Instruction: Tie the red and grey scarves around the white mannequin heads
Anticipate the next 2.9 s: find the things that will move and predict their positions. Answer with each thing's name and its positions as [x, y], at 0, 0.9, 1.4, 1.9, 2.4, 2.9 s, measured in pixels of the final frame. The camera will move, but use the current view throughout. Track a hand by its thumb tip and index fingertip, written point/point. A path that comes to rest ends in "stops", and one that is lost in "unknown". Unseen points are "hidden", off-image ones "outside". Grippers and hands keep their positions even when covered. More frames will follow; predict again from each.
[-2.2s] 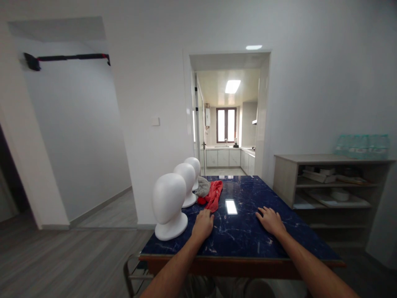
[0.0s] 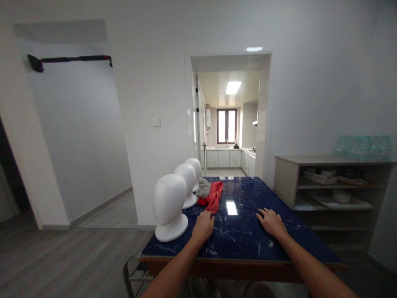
white mannequin head: [170, 205] [170, 205] [170, 205] [171, 203] [231, 199] [233, 201]
left hand: [213, 217]/[214, 217] [215, 221]/[217, 220] [164, 230]/[148, 221] [176, 221]/[167, 211] [236, 222]/[225, 205] [229, 231]/[222, 210]

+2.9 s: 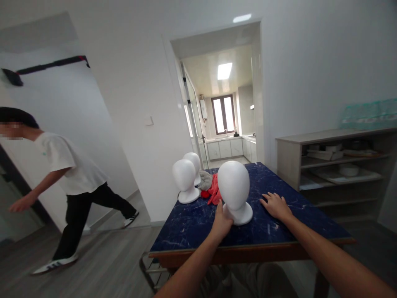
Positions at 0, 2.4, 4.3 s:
coral red scarf: [215, 190] [260, 244] [281, 215]
left hand: [233, 218]/[225, 199] [222, 223]/[224, 216] [227, 214]/[229, 208]
right hand: [261, 198]/[263, 194] [333, 287]/[313, 265] [243, 197]/[249, 198]

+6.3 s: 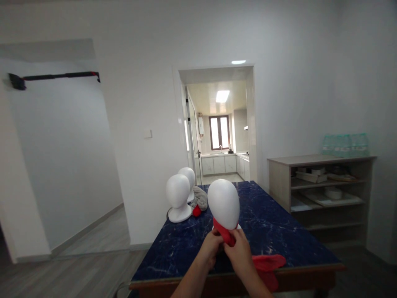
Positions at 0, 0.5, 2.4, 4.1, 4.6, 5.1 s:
white mannequin head: [224, 207] [224, 207] [224, 207] hidden [261, 177] [250, 175]
coral red scarf: [264, 266] [261, 262] [239, 240] hidden [258, 190] [247, 187]
left hand: [232, 239]/[230, 229] [226, 237]/[224, 233] [229, 251]/[216, 215] [230, 248]/[225, 228] [230, 247]/[229, 232] [230, 245]/[229, 232]
right hand: [228, 243]/[225, 232] [232, 237]/[228, 234] [247, 243]/[249, 251] unknown

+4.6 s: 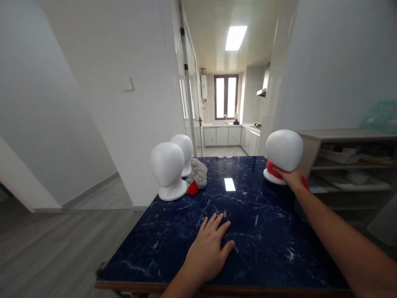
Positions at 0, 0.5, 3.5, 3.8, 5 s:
white mannequin head: [283, 154] [266, 150] [271, 151] stops
white mannequin head: [169, 169] [169, 169] [237, 198] [235, 196] [237, 199]
coral red scarf: [275, 171] [259, 164] [273, 169] stops
bright red scarf: [193, 189] [193, 189] [193, 189] [193, 189] [184, 163]
left hand: [233, 243]/[232, 222] [234, 241]/[232, 221] [242, 222]/[226, 203] [223, 233]/[210, 210] [158, 132]/[162, 134]
right hand: [271, 167]/[285, 161] [258, 163]/[272, 158] [270, 218]/[272, 212] stops

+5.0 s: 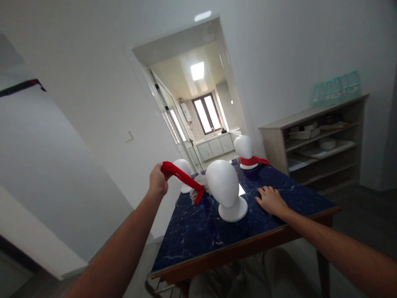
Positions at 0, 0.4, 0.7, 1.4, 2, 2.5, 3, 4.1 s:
bright red scarf: [185, 178] [169, 191] [164, 196] [218, 167] [246, 169] [253, 208] [266, 207] [272, 212]
left hand: [163, 164]/[166, 165] [137, 143]/[132, 147] [117, 126]/[122, 126] [124, 117]/[135, 117] [184, 161]/[186, 162] [202, 213]/[203, 212] [243, 212]/[244, 207] [241, 211]/[237, 206]
right hand: [257, 196]/[259, 193] [257, 197]/[259, 194] [262, 188]/[261, 186] [239, 182]/[239, 185] [235, 153]/[236, 156] [242, 194]/[242, 200] [235, 199]/[239, 204] [242, 208]/[241, 206]

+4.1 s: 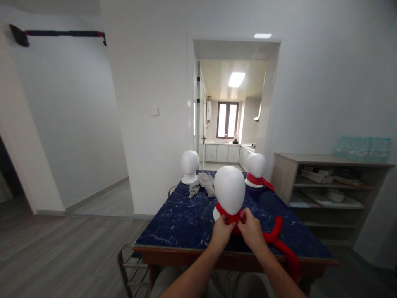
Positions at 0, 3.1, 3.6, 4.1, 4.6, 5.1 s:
white mannequin head: [230, 193] [240, 196] [241, 195] [285, 181] [270, 178] [266, 179]
bright red scarf: [272, 238] [272, 228] [275, 210] [277, 194] [262, 189] [263, 192]
left hand: [238, 224]/[236, 217] [238, 235]/[229, 203] [237, 234]/[230, 203] [240, 232]/[236, 214] stops
right hand: [240, 221]/[240, 219] [307, 228]/[301, 222] unknown

